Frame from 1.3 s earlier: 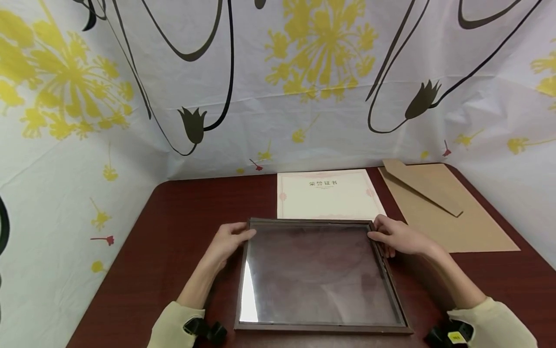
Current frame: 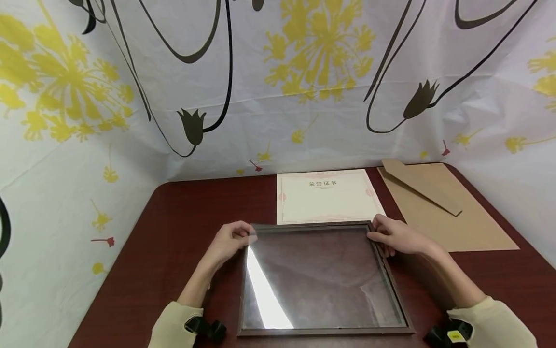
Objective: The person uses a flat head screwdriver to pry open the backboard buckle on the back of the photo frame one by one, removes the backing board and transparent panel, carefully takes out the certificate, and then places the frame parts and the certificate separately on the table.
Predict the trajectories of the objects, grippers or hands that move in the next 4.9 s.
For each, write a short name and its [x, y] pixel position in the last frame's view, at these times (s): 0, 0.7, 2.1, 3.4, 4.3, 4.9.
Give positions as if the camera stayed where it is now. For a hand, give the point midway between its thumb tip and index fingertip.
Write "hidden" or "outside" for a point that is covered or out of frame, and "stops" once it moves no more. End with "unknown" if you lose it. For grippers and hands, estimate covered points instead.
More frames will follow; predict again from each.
transparent panel: [317, 275] [316, 274] [290, 224] [217, 203] [211, 205] [217, 205]
left hand: [260, 236] [263, 240] [232, 207] [158, 185] [162, 180] [178, 185]

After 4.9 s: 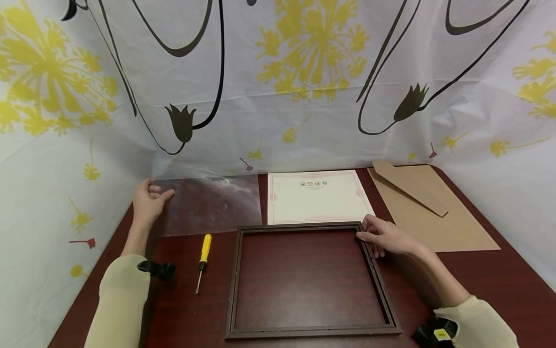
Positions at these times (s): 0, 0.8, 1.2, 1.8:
left hand: [165, 183] [175, 200] stops

